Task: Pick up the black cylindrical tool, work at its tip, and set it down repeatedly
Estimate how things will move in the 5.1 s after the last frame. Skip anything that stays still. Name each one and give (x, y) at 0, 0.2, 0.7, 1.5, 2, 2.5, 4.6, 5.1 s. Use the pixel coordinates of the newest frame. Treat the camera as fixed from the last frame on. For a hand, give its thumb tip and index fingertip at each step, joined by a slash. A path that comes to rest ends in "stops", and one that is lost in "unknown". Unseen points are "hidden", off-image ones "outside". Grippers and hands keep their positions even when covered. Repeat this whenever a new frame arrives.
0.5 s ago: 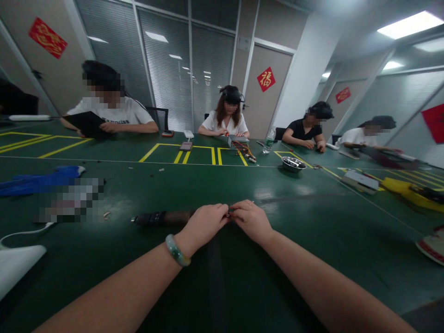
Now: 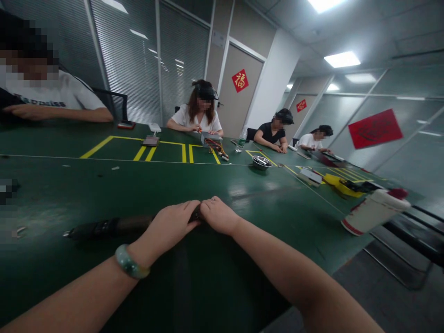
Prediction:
black cylindrical electric screwdriver with cord: (142, 224) (151, 220) (268, 202) (271, 206) (271, 206) (271, 206) (249, 199) (133, 214)
left hand: (197, 220)/(200, 206) (199, 219)/(204, 199) (196, 220)/(199, 198) (193, 221)/(194, 203) (191, 231)/(198, 209) (191, 233)/(199, 211) (199, 217)/(196, 192) (197, 209)/(195, 185)
right hand: (200, 214)/(200, 212) (212, 204)/(212, 204) (303, 218)/(302, 221) (191, 219)/(190, 198) (167, 242)/(160, 216) (168, 241)/(160, 218) (267, 203)/(269, 203) (185, 212)/(177, 198)

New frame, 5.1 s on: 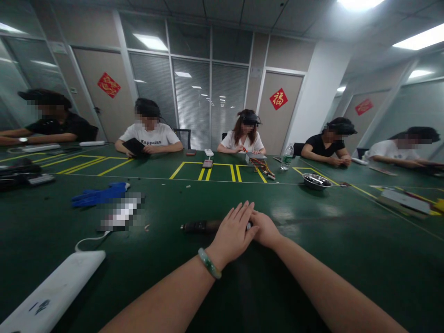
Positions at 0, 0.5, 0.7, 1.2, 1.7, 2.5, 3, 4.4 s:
left hand: (258, 228)/(255, 205) (259, 236)/(257, 217) (257, 237)/(257, 221) (254, 243)/(255, 234) (257, 241)/(258, 238) stops
right hand: (244, 229)/(236, 215) (277, 253)/(277, 243) (293, 262)/(290, 252) (283, 251)/(282, 245) (277, 252)/(276, 254) (268, 241)/(266, 241) stops

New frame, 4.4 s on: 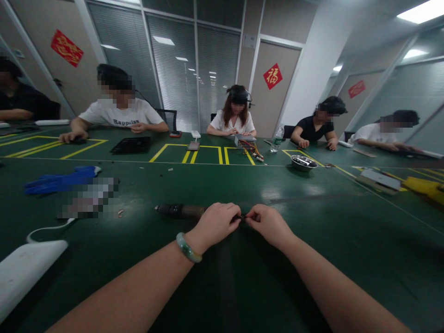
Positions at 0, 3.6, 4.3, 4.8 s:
black cylindrical electric screwdriver with cord: (196, 212) (349, 208) (338, 201) (246, 197)
left hand: (240, 221)/(239, 219) (237, 227)/(240, 212) (242, 228)/(243, 207) (246, 218)/(247, 191)
right hand: (249, 220)/(249, 220) (205, 236)/(201, 220) (343, 212)/(356, 215) (257, 203)/(258, 194)

